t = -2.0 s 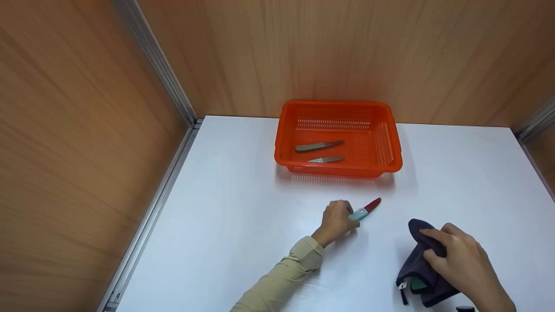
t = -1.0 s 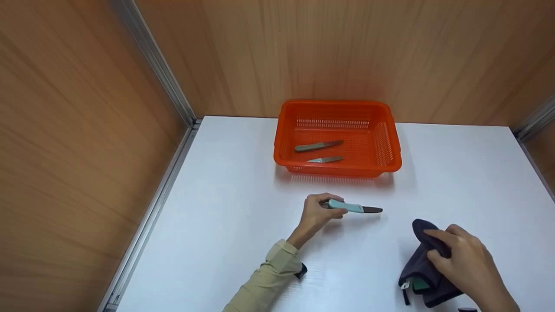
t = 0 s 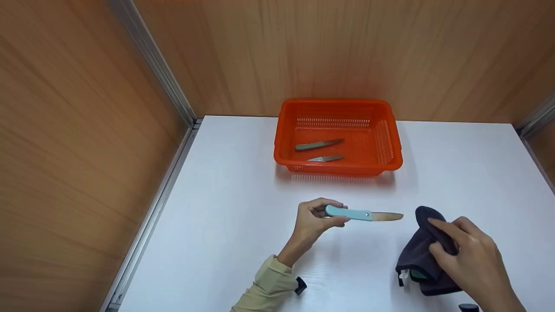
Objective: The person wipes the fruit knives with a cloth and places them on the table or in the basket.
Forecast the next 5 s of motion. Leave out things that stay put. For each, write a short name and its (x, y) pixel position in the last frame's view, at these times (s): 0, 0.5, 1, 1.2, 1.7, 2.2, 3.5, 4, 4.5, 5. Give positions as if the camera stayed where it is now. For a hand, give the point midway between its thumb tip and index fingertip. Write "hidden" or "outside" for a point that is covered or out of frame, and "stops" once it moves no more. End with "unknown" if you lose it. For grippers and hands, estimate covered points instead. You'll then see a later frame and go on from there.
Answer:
fruit knife with light blue handle: (364, 215) (367, 220) (368, 223) (371, 225) (370, 226) (362, 226) (354, 221) (359, 224) (359, 224) (354, 224)
dark navy cloth: (424, 252) (414, 250) (407, 249) (405, 245) (404, 245) (403, 249) (400, 246) stops
left hand: (342, 213) (344, 219) (348, 223) (349, 225) (347, 227) (340, 227) (332, 221) (337, 224) (335, 226) (330, 225)
right hand: (431, 232) (418, 231) (400, 233) (391, 235) (387, 237) (396, 234) (400, 226) (378, 237) (381, 237) (391, 234)

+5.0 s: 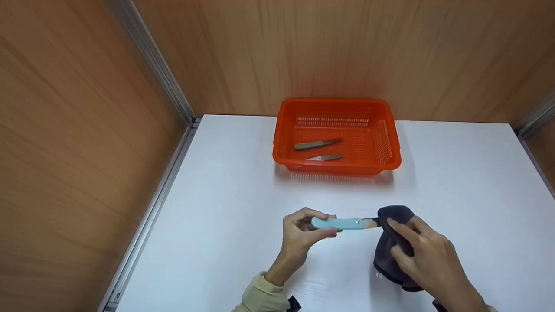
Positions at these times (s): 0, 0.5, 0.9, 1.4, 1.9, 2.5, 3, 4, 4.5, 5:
dark navy cloth: (395, 246) (401, 248) (406, 246) (396, 248) (393, 243) (397, 248) (407, 250) (393, 244) (394, 246) (401, 250)
right hand: (389, 234) (399, 230) (405, 226) (394, 230) (375, 238) (391, 234) (404, 231) (375, 239) (385, 236) (394, 234)

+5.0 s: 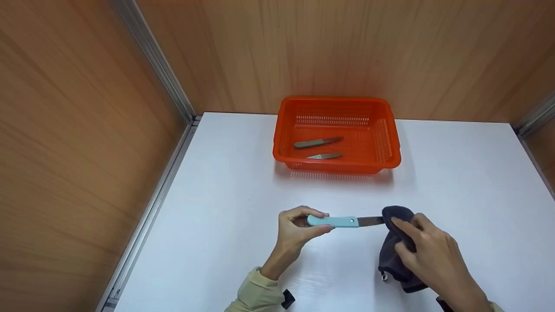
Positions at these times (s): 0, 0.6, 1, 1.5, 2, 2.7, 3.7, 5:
dark navy cloth: (400, 248) (407, 252) (407, 252) (407, 251) (414, 247) (402, 245) (394, 243) (403, 240)
right hand: (393, 232) (402, 233) (403, 233) (403, 232) (414, 228) (399, 226) (376, 235) (400, 222)

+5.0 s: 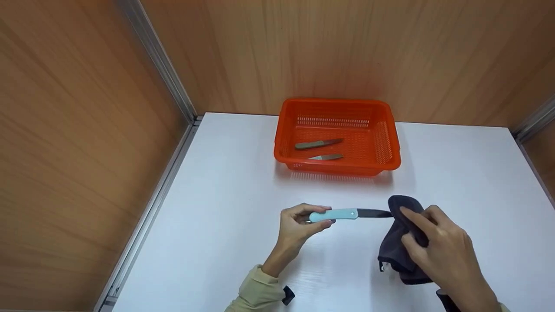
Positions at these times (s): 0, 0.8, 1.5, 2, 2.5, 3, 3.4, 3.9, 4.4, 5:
dark navy cloth: (403, 240) (389, 238) (401, 245) (402, 240) (390, 237) (391, 241) (398, 241) (404, 232) (389, 230) (389, 230)
right hand: (401, 222) (376, 229) (397, 225) (399, 222) (377, 225) (381, 228) (392, 221) (402, 213) (373, 221) (373, 222)

